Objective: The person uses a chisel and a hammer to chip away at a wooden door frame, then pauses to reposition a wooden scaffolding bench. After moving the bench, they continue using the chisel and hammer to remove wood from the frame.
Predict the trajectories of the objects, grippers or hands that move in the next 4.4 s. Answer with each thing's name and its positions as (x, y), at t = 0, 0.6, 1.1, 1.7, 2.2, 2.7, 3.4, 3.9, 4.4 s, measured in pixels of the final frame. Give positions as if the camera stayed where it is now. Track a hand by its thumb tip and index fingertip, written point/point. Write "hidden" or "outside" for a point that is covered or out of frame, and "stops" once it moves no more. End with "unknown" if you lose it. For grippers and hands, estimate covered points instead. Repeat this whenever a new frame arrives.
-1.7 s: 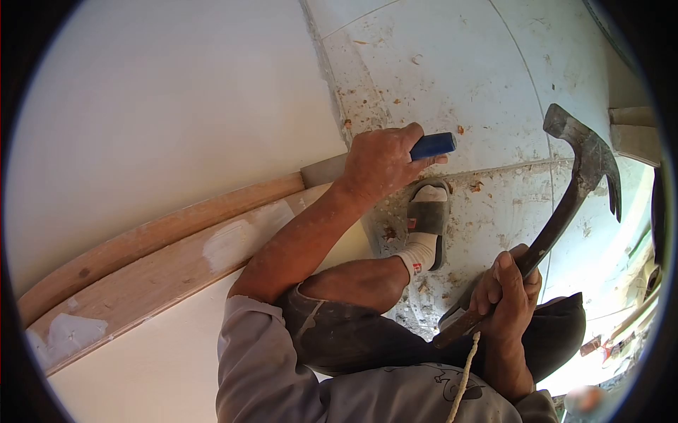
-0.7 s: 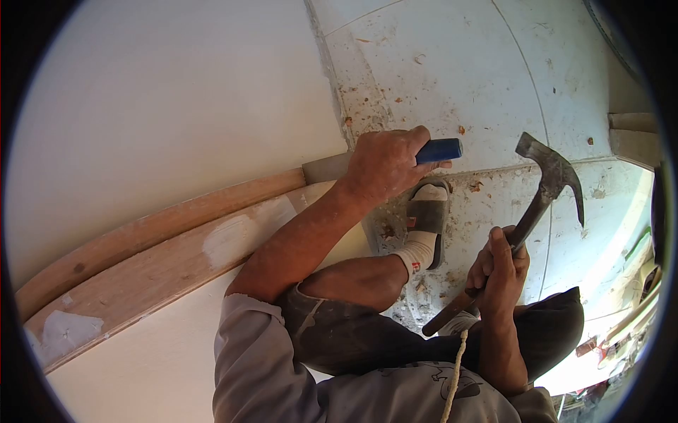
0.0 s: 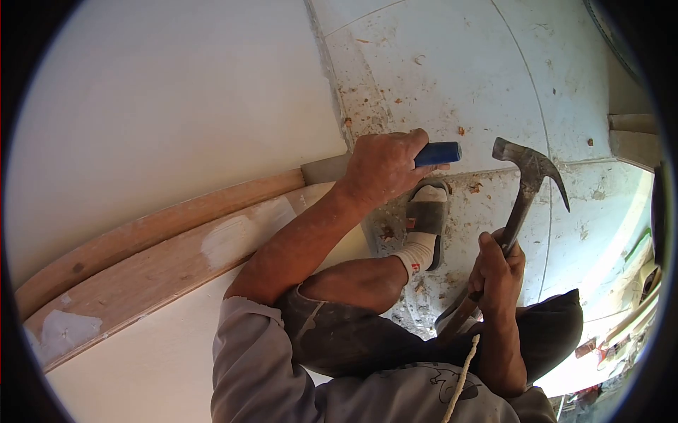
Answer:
blue-handled chisel: (426, 154) (425, 154) (423, 154) (426, 153) (398, 95) (436, 130) (422, 124) stops
claw hammer: (515, 220) (557, 220) (584, 226) (537, 220) (526, 223) (531, 216) (531, 213) (532, 212) (540, 209)
left hand: (442, 166)/(413, 148) (443, 169)/(413, 152) (442, 171)/(414, 153) (424, 160)/(413, 151) (425, 127)/(407, 122) (434, 141)/(421, 129) (429, 134)/(409, 126) stops
right hand: (485, 234)/(489, 247) (527, 225)/(523, 242) (559, 218)/(552, 238) (513, 223)/(514, 238) (499, 233)/(501, 245) (505, 227)/(506, 239) (506, 222)/(507, 235) (505, 222)/(507, 234) (516, 219)/(516, 231)

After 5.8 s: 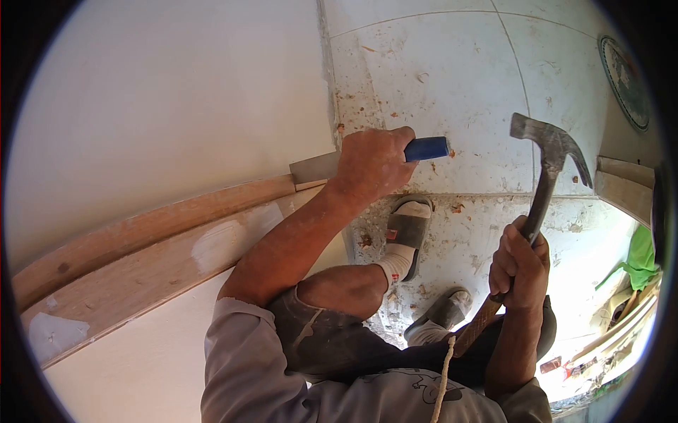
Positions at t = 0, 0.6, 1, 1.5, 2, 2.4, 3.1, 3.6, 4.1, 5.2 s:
blue-handled chisel: (415, 149) (418, 165) (421, 192) (441, 193) (423, 189) (421, 192) (419, 193) (416, 191) (414, 189) (419, 171)
claw hammer: (537, 211) (549, 218) (538, 217) (536, 215) (535, 218) (542, 223) (517, 256) (554, 281) (484, 255) (509, 244)
left hand: (411, 157)/(402, 149) (414, 184)/(406, 173) (413, 199)/(409, 187) (429, 199)/(424, 185) (420, 196)/(409, 182) (418, 196)/(407, 185) (419, 195)/(409, 186) (415, 196)/(407, 185) (419, 191)/(406, 184) (417, 179)/(409, 165)
right hand: (515, 225)/(518, 244) (528, 223)/(529, 242) (519, 224)/(520, 239) (515, 224)/(516, 237) (515, 228)/(514, 237) (520, 231)/(518, 244) (484, 270)/(483, 284) (519, 266)/(512, 286) (460, 267)/(466, 278) (480, 254)/(483, 269)

